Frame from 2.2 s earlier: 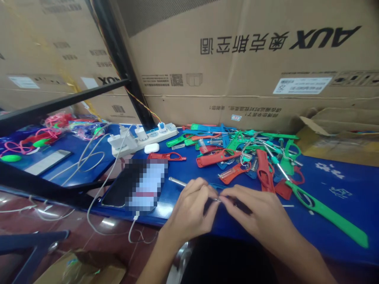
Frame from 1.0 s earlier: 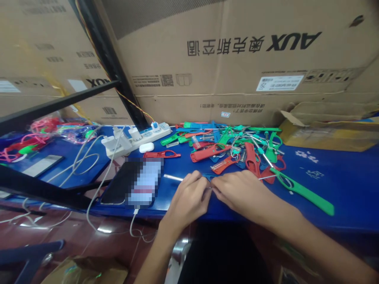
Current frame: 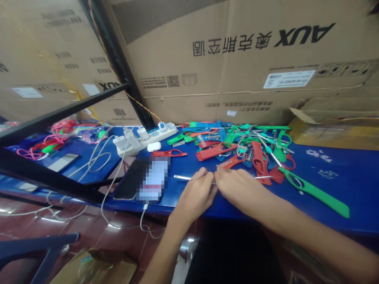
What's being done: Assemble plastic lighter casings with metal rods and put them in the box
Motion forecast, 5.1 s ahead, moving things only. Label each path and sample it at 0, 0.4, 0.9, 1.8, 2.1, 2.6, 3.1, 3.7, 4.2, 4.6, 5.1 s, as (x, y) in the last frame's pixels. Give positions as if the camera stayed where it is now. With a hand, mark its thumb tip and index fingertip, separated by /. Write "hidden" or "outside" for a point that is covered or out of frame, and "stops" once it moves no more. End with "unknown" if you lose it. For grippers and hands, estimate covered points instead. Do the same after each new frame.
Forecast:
metal rod with white wires: (195, 181) (197, 181) (199, 182) (195, 179) (194, 178) (193, 177) (195, 176) (187, 176) (190, 179) (188, 179) (188, 181)
blue lighter casing half: (218, 174) (218, 174) (218, 174) (243, 173) (240, 177) (239, 180) (240, 184) (236, 186) (237, 183) stops
left hand: (214, 184)/(213, 191) (217, 184)/(216, 190) (218, 186)/(219, 189) (214, 180)/(213, 181) (212, 175)/(211, 175) (213, 175)/(211, 173) (213, 175)/(213, 174) (206, 178)/(207, 176) (208, 182)/(209, 181) (204, 182)/(207, 182) (208, 182)/(212, 179)
right hand: (226, 181)/(220, 182) (230, 180)/(223, 181) (231, 184)/(227, 183) (255, 175)/(247, 171) (242, 180)/(234, 174) (238, 186)/(232, 180) (240, 184)/(232, 181) (236, 190)/(230, 190) stops

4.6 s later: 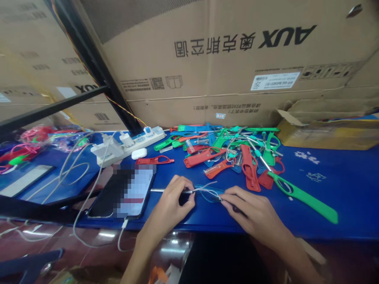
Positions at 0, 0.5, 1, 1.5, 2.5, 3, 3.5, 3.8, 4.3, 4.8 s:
metal rod with white wires: (174, 191) (173, 193) (174, 194) (178, 189) (179, 191) (179, 190) (179, 191) (179, 193) (180, 196) (181, 196)
left hand: (191, 193)/(194, 193) (195, 193)/(199, 190) (195, 191)/(197, 187) (196, 192)/(203, 185) (199, 192)/(207, 186) (199, 192)/(203, 192) (199, 194)/(203, 192) (199, 193)/(204, 188) (219, 196)/(221, 186) (218, 194)/(221, 187)
right hand: (226, 203)/(219, 201) (226, 202)/(220, 201) (230, 204)/(223, 202) (232, 199)/(226, 196) (233, 201)/(224, 199) (232, 198)/(223, 198) (232, 205)/(223, 196) (229, 207)/(223, 199) (230, 206)/(224, 199) (234, 203)/(224, 200)

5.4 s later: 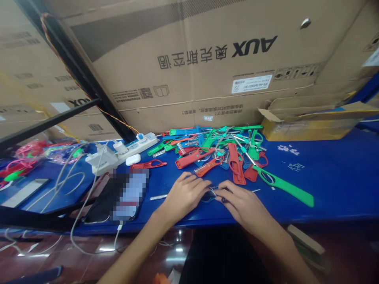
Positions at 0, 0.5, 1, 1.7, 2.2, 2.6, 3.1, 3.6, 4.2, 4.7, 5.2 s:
left hand: (209, 189)/(211, 184) (207, 189)/(211, 191) (206, 190)/(209, 186) (198, 191)/(200, 194) (201, 190)/(199, 194) (201, 190)/(199, 193) (203, 193)/(202, 195) (202, 195)/(206, 192) (203, 193)/(208, 191) (202, 194)/(211, 193) (205, 197)/(206, 197)
right hand: (222, 197)/(213, 196) (218, 198)/(211, 192) (215, 199)/(211, 192) (215, 201)/(211, 194) (213, 193)/(216, 194) (214, 192)/(217, 196) (216, 188)/(215, 186) stops

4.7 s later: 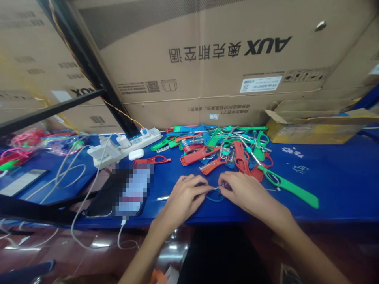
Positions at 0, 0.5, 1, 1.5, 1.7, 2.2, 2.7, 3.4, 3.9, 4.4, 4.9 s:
metal rod with white wires: (179, 195) (180, 198) (179, 199) (181, 197) (182, 195) (182, 189) (185, 188) (182, 191) stops
left hand: (208, 192)/(216, 191) (211, 194)/(212, 194) (212, 195)/(210, 186) (200, 195)/(203, 196) (202, 193)/(202, 194) (197, 189)/(201, 189) (200, 188)/(204, 187) (201, 189)/(204, 187) (201, 186)/(203, 188) (201, 189)/(210, 186) (198, 190)/(214, 184)

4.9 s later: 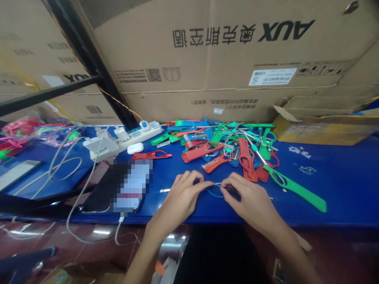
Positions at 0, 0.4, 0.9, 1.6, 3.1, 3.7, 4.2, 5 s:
blue lighter casing half: (222, 192) (221, 192) (224, 189) (224, 188) (226, 189) (232, 186) stops
left hand: (200, 188)/(217, 183) (202, 188)/(215, 185) (203, 187)/(212, 181) (203, 187)/(212, 180) (210, 192)/(216, 183) (220, 145)/(218, 145) (206, 136)/(206, 137) (230, 145)/(227, 135)
right hand: (224, 188)/(223, 191) (222, 186)/(222, 189) (221, 185)/(220, 192) (218, 176)/(218, 178) (224, 192)/(223, 187) (245, 171)/(239, 167) (234, 147)/(226, 146) (230, 133)/(231, 137)

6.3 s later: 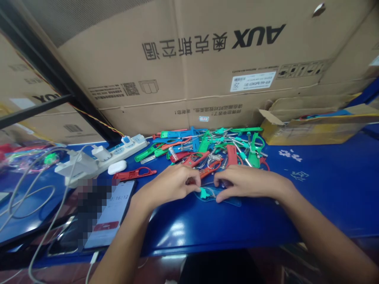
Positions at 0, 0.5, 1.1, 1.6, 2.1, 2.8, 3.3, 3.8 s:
right hand: (215, 200)/(218, 191) (213, 197)/(220, 191) (212, 196)/(224, 193) (213, 198)/(224, 195) (214, 199)/(225, 195) (213, 197)/(225, 193) (214, 197)/(226, 195) (219, 205)/(229, 198)

